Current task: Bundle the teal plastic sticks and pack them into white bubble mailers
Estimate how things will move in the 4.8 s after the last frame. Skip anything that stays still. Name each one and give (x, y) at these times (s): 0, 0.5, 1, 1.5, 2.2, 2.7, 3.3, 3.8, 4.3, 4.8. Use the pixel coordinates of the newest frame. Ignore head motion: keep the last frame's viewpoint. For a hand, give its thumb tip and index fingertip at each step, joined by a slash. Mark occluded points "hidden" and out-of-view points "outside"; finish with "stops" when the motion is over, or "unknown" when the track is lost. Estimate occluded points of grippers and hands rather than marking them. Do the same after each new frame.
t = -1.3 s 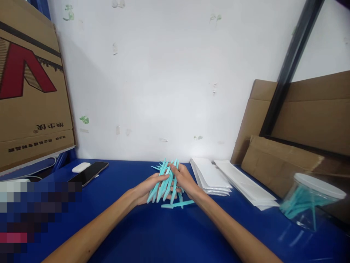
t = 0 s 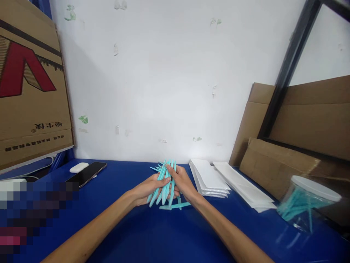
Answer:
bundle of teal plastic sticks: (164, 184) (164, 185) (164, 186) (163, 182) (162, 183) (162, 182) (161, 183) (154, 172) (149, 171) (149, 175)
teal plastic stick: (176, 206) (176, 206) (176, 206) (176, 206) (176, 206) (176, 206) (176, 206) (176, 206) (176, 208) (172, 176)
teal plastic stick: hidden hidden hidden (177, 178) (178, 177) (178, 175) (177, 173) (187, 161) (176, 192) (173, 171)
left hand: (172, 178)/(176, 182) (168, 168)/(176, 178) (173, 177)/(174, 179) (172, 174)/(174, 175) (172, 175)/(175, 178) (173, 176)/(175, 180) (174, 178)/(173, 184) (164, 169)/(165, 172) (156, 167)/(156, 169) (161, 166)/(157, 173)
right hand: (168, 165)/(164, 174) (168, 164)/(163, 170) (168, 164)/(166, 173) (171, 163)/(167, 167) (172, 162)/(168, 167) (172, 162)/(168, 169) (172, 163)/(170, 171) (182, 154)/(175, 159) (174, 215)/(176, 210) (168, 175)/(169, 177)

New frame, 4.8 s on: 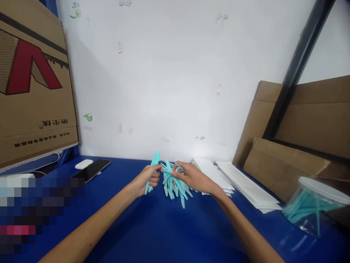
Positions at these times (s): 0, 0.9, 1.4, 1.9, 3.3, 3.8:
bundle of teal plastic sticks: (153, 172) (155, 175) (160, 178) (154, 173) (151, 173) (155, 170)
teal plastic stick: (178, 174) (187, 184) hidden hidden hidden hidden
teal plastic stick: (177, 169) (184, 174) (175, 167) hidden hidden hidden
left hand: (165, 164)/(161, 171) (166, 167)/(163, 173) (171, 169)/(173, 176) (160, 166)/(162, 167) (156, 157)/(156, 165) (167, 162)/(163, 169)
right hand: (172, 173)/(173, 175) (179, 156)/(173, 163) (172, 163)/(170, 162) (172, 172)/(173, 172) (168, 166)/(161, 169) (166, 172)/(156, 176)

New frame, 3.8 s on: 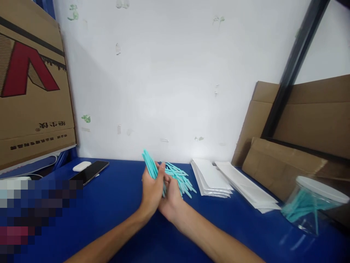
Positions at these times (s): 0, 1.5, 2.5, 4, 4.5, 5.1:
bundle of teal plastic sticks: (154, 171) (165, 177) (165, 177) (163, 184) stops
left hand: (165, 163)/(161, 170) (171, 166)/(173, 181) (171, 166)/(172, 179) (180, 182)/(170, 187) (180, 181)/(173, 186) (178, 188)/(173, 184)
right hand: (164, 173)/(154, 177) (173, 158)/(169, 163) (170, 161)/(169, 165) (174, 158)/(165, 161) (174, 160)/(172, 153) (166, 162)/(164, 176)

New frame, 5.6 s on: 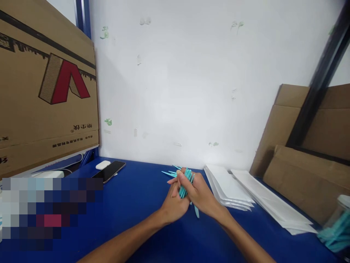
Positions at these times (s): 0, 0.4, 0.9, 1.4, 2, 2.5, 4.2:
left hand: (193, 192)/(191, 181) (191, 197)/(187, 194) (193, 200)/(191, 196) (193, 192)/(193, 184) (189, 188)/(188, 198) (190, 189)/(189, 188) unknown
right hand: (178, 173)/(174, 197) (171, 183)/(170, 175) (171, 184)/(167, 174) (174, 187)/(175, 165) (175, 187)/(169, 173) (171, 188)/(172, 192) (242, 156)/(240, 158)

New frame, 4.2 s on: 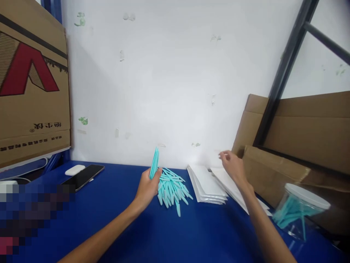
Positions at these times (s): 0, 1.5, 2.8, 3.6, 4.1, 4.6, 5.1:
bundle of teal plastic sticks: hidden (158, 172) (146, 162) (146, 161) (147, 163) (148, 165) (144, 160)
white bubble mailer: (241, 187) (183, 172) (174, 183) (173, 182) (172, 180) (173, 179) (170, 178)
right hand: (219, 156)/(218, 158) (199, 180)/(185, 167) (187, 193)/(171, 175) (184, 192)/(171, 173) (185, 190)/(173, 172) (186, 190)/(174, 170) (174, 188)/(172, 167)

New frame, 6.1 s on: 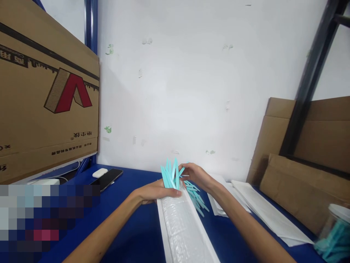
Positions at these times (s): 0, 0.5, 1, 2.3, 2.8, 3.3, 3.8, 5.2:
bundle of teal plastic sticks: (172, 180) (171, 182) (173, 183) (183, 162) hidden hidden hidden hidden
white bubble mailer: (183, 229) (180, 231) (186, 232) (167, 208) (166, 203) (163, 215) (165, 204) (163, 199)
left hand: (183, 195)/(187, 188) (183, 200)/(187, 195) (181, 200)/(184, 182) (175, 182)/(177, 163) (172, 174)/(173, 161) (177, 184)/(180, 168) (173, 172)/(172, 162) (169, 165)/(169, 160)
right hand: (182, 164)/(179, 174) (175, 162)/(172, 177) (168, 176)/(165, 185) (189, 149)/(180, 149) (180, 155)/(179, 154) (183, 175)/(179, 169) (180, 161)/(180, 166) (180, 157)/(176, 162)

